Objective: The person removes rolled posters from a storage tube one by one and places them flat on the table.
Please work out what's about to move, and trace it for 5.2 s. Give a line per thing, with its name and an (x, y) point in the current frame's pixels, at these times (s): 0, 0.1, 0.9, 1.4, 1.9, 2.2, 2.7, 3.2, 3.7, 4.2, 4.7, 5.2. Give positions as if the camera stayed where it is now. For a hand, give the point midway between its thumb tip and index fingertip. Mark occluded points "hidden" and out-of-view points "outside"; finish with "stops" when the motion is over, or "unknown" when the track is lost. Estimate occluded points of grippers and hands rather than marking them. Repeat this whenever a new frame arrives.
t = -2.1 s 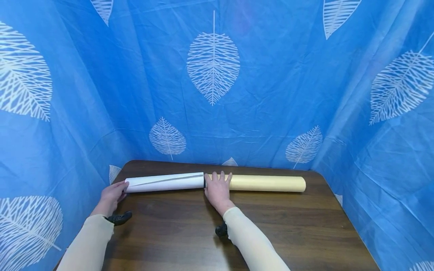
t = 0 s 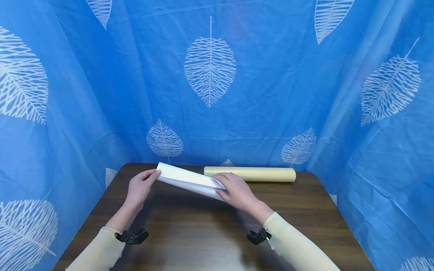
glossy group-photo poster with white back: (193, 182) (196, 185) (207, 199) (209, 206) (208, 202) (208, 195) (211, 198) (213, 201) (220, 211) (222, 215) stops
left hand: (158, 171) (162, 172) (173, 172) (175, 170) (178, 173) (185, 180) (188, 186) (191, 190) (197, 201) (199, 208) (199, 210) (200, 216)
right hand: (215, 184) (213, 188) (217, 189) (221, 194) (228, 190) (232, 188) (236, 191) (238, 195) (243, 204) (246, 212) (244, 215) (242, 219)

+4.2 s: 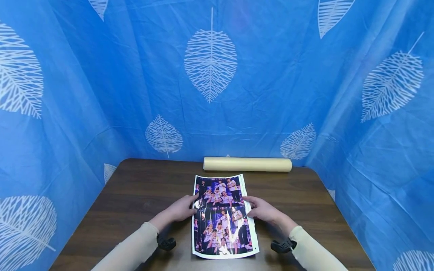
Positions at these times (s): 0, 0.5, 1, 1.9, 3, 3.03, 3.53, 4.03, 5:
glossy group-photo poster with white back: (222, 211) (221, 210) (221, 211) (234, 213) (267, 215) (268, 215) (279, 216) (283, 216) (290, 218)
left hand: (199, 203) (199, 206) (200, 212) (213, 219) (247, 221) (247, 221) (259, 222) (264, 223) (273, 239)
right hand: (246, 207) (244, 211) (242, 215) (257, 221) (293, 224) (294, 224) (305, 227) (309, 226) (317, 238)

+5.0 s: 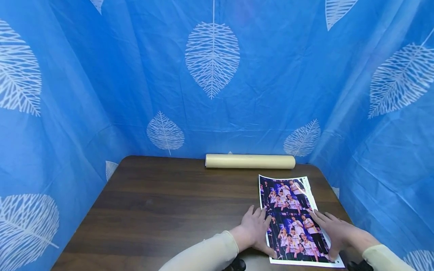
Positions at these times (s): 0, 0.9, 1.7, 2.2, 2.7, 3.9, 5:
glossy group-photo poster with white back: (293, 216) (294, 216) (295, 216) (297, 215) (295, 217) (294, 215) (302, 218)
left hand: (276, 238) (277, 240) (274, 224) (271, 210) (270, 209) (270, 206) (278, 224)
right hand: (320, 236) (322, 238) (317, 220) (312, 210) (307, 203) (307, 205) (313, 208)

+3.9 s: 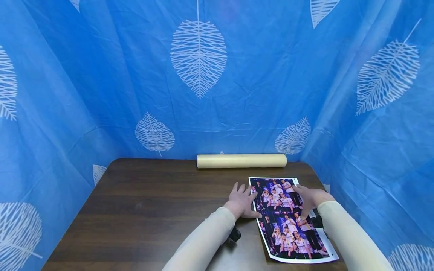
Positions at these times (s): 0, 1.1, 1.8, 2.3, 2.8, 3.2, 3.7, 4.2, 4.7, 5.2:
glossy group-photo poster with white back: (283, 215) (291, 217) (293, 219) (297, 221) stops
left hand: (262, 205) (270, 223) (272, 221) (277, 212) (259, 197) (229, 185) (197, 175) (189, 174) stops
right hand: (299, 203) (304, 206) (304, 206) (300, 194) (292, 181) (270, 178) (237, 175) (226, 171) (220, 168) (219, 165)

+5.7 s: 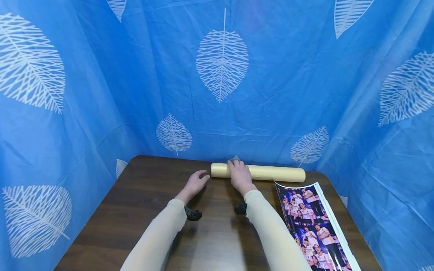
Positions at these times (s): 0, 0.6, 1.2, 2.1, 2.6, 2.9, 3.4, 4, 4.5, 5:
right hand: (232, 167) (231, 173) (216, 175) (211, 176) stops

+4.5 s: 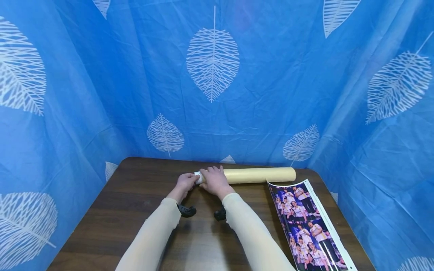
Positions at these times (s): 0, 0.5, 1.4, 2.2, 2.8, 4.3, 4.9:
left hand: (199, 178) (198, 177) (194, 177) (195, 175) (186, 174) stops

